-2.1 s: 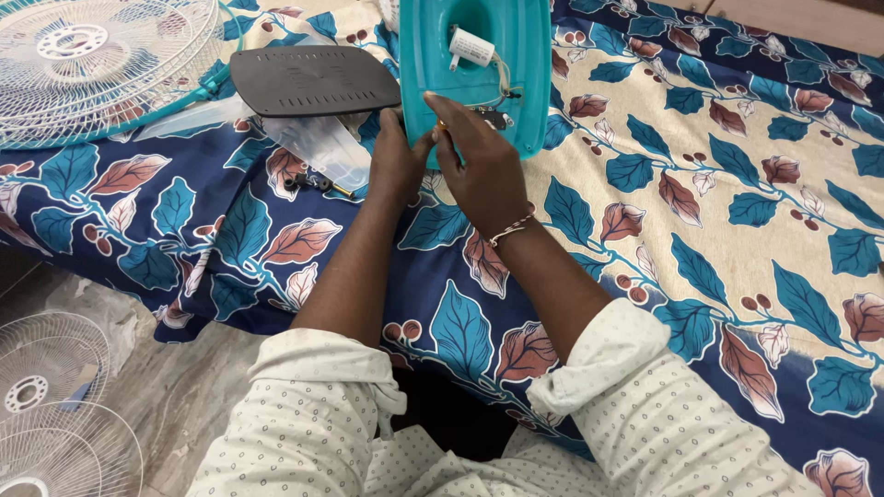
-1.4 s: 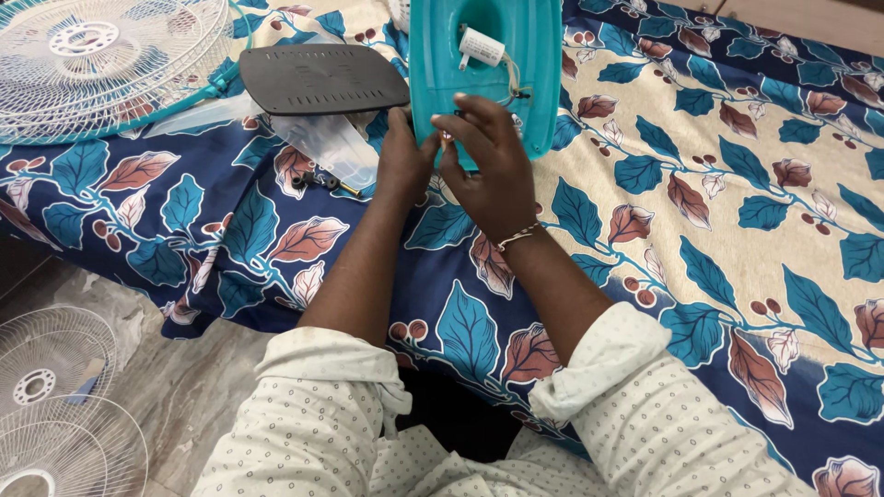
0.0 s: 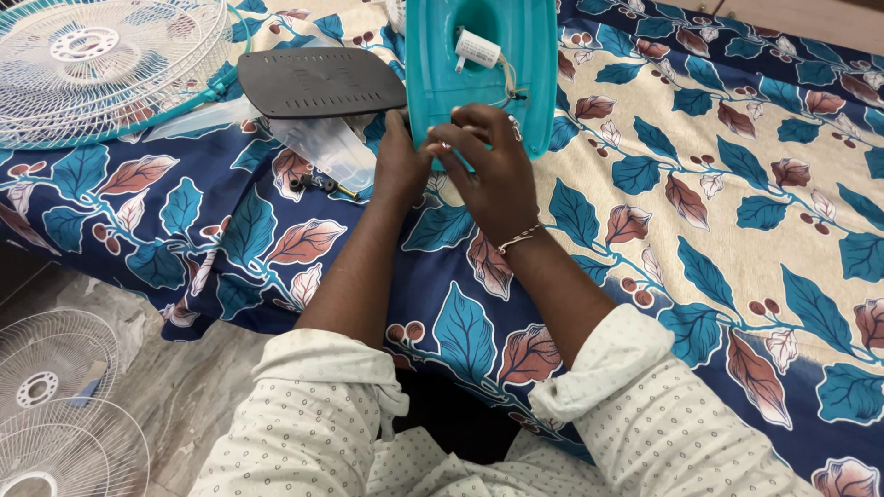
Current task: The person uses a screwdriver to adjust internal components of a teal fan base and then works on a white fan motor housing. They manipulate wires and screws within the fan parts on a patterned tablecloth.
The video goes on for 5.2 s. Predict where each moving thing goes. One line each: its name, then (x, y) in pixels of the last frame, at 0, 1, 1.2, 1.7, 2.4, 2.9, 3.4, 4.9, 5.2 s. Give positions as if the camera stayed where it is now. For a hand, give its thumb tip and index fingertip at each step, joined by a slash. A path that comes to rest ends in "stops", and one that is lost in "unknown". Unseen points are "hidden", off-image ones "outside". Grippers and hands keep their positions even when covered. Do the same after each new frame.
yellow-handled screwdriver: hidden (480, 115) (486, 117) (512, 138) (490, 150) (489, 148) (489, 150) (528, 106) (555, 125)
left hand: (440, 137)/(411, 119) (449, 130)/(410, 86) (452, 135)/(439, 112) (450, 132)/(439, 122) (335, 150)/(331, 141) (297, 154)/(304, 144) (399, 147)/(401, 130) (454, 158)/(470, 99) (453, 156)/(485, 109)
right hand: (436, 150)/(435, 127) (479, 123)/(487, 88) (485, 121)/(497, 88) (513, 132)/(528, 115) (498, 141)/(508, 132) (496, 140)/(506, 132) (493, 142)/(503, 136) (507, 92)/(508, 100) (540, 118)/(538, 107)

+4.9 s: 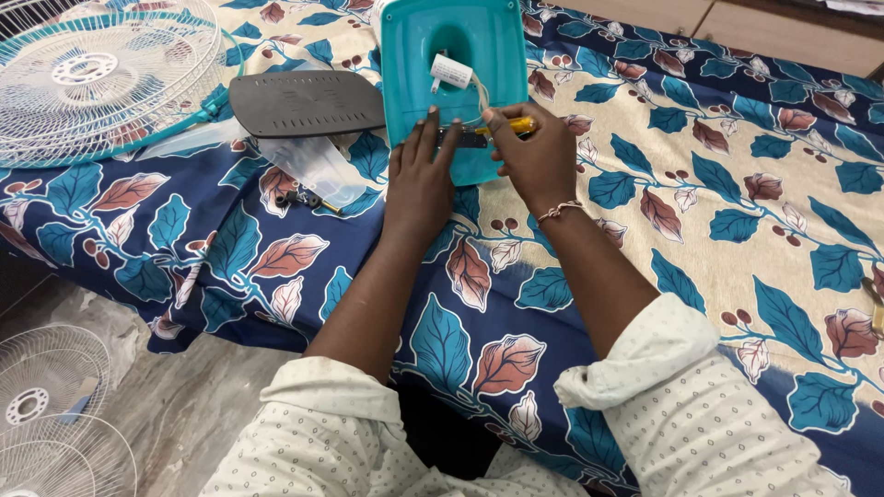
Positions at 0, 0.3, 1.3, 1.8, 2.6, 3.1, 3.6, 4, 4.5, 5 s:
yellow-handled screwdriver: (508, 127) (535, 145) (526, 149) (521, 144) (501, 143) (500, 145) (511, 143) stops
left hand: (442, 177)/(455, 122) (441, 175)/(469, 130) (465, 168)/(466, 128) (477, 140)/(465, 123) stops
right hand: (488, 115)/(489, 122) (520, 138)/(519, 128) (517, 138)/(511, 160) (512, 141)/(512, 154) (512, 138)/(509, 172) (505, 162)/(520, 164) (500, 148)/(515, 135) (492, 139)/(507, 134) (492, 146)/(510, 133) (496, 143)/(500, 126)

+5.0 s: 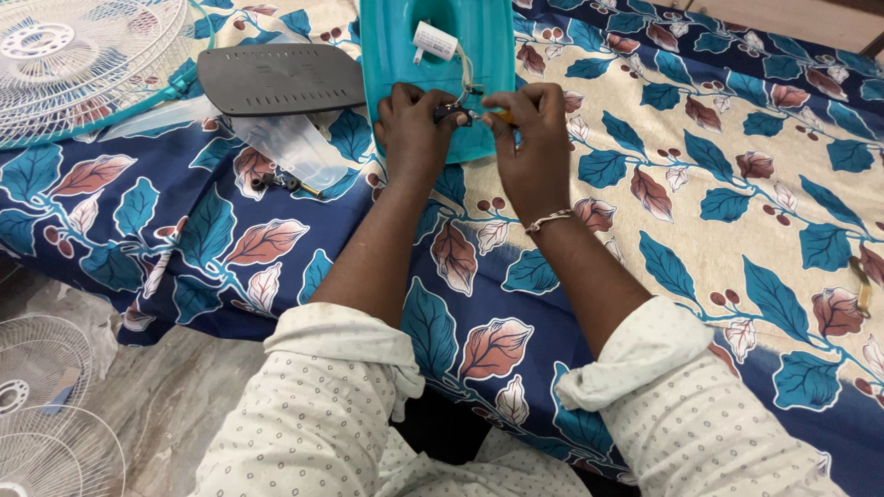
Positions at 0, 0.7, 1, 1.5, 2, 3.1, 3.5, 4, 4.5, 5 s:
yellow-handled screwdriver: (503, 117) (496, 106) (503, 108) (514, 111) (508, 113) (484, 121) (480, 116) (489, 116) (511, 119) (529, 121)
left hand: (464, 120)/(451, 101) (465, 121)/(450, 102) (465, 120)/(451, 102) (466, 121)/(451, 102) (464, 121)/(449, 102) (465, 121)/(450, 101) (465, 121)/(451, 102) (465, 121)/(451, 103) (464, 120)/(450, 103) (469, 117)/(467, 77)
right hand: (486, 120)/(490, 101) (497, 115)/(493, 79) (490, 131)/(487, 110) (517, 113)/(522, 92) (515, 116)/(515, 95) (477, 125)/(470, 88) (479, 123)/(473, 86) (492, 125)/(482, 86) (484, 128)/(464, 95) (524, 128)/(535, 89)

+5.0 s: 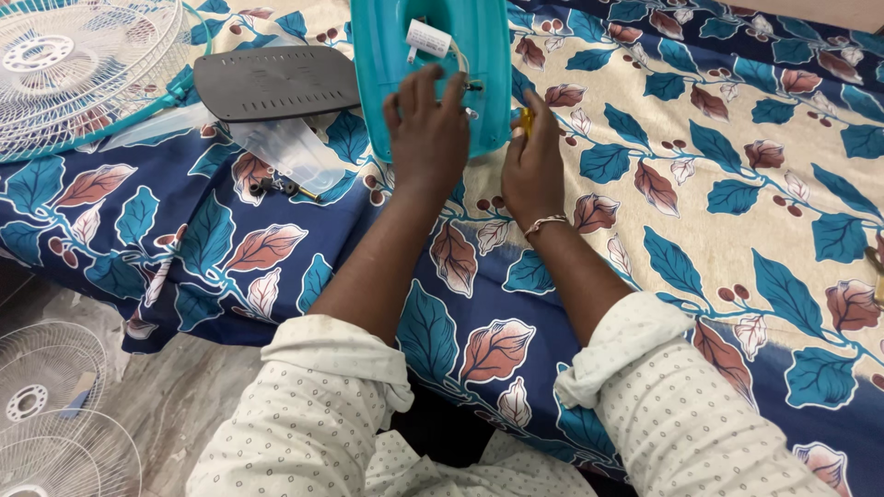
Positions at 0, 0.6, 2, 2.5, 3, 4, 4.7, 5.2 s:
left hand: (464, 117)/(460, 78) (476, 117)/(467, 109) (478, 99)/(456, 115) (491, 122)/(456, 128) (457, 112)/(454, 112) (328, 172)/(319, 166) (259, 148)/(252, 151) (386, 76)/(379, 59)
right hand: (520, 127)/(530, 87) (522, 136)/(528, 113) stops

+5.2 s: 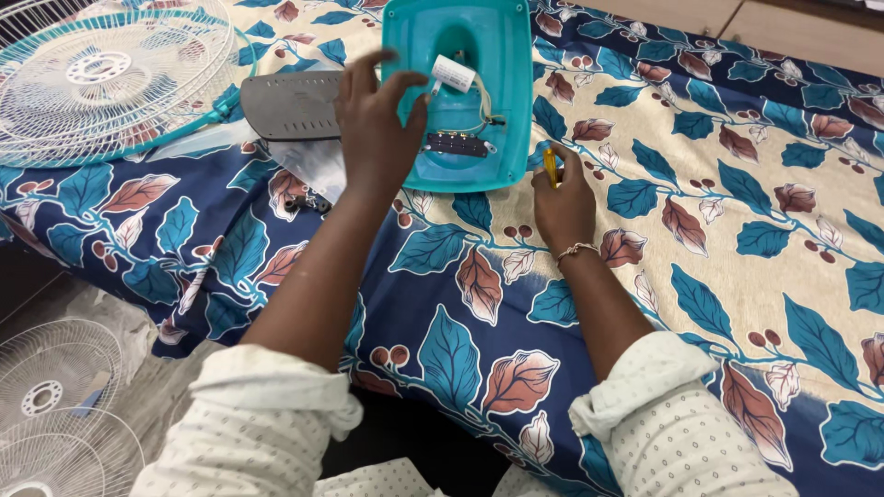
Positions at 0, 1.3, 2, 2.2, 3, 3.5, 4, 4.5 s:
yellow-handled screwdriver: (551, 166) (488, 121) (471, 111) (474, 110) hidden hidden hidden hidden
left hand: (422, 104)/(417, 88) (445, 95)/(437, 83) (445, 107)/(437, 83) (444, 107)/(437, 83) (438, 111)/(445, 87) (440, 109)/(440, 99) (444, 110)/(447, 85) (438, 113)/(442, 99)
right hand: (538, 169)/(552, 145) (466, 123)/(506, 112) (462, 108)/(465, 96) (467, 109)/(468, 101) (455, 109)/(471, 96) (434, 105)/(458, 74) (469, 84)/(475, 63) (452, 100)/(447, 71)

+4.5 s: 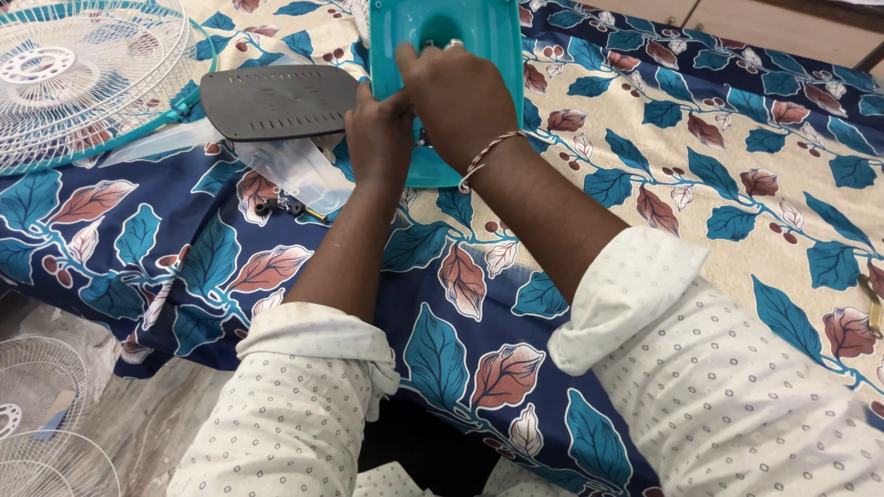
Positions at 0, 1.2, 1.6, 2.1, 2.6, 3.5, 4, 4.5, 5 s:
yellow-handled screwdriver: hidden (454, 56) (432, 55) (447, 51) (433, 59) (436, 53) (429, 65) (435, 65) (425, 73)
left hand: (411, 107)/(415, 93) (419, 107)/(418, 78) (420, 108)/(422, 81) (419, 107)/(419, 78) (419, 109)/(420, 81) (415, 114)/(391, 44) (416, 119)/(421, 73) (411, 112)/(421, 79) (410, 111)/(419, 87)
right hand: (425, 94)/(419, 64) (429, 60)/(446, 40) (426, 65)/(423, 41) (422, 52)/(435, 26) (411, 72)/(423, 44) (424, 61)/(418, 7) (412, 70)/(407, 32) (418, 86)/(419, 40) (420, 90)/(414, 53)

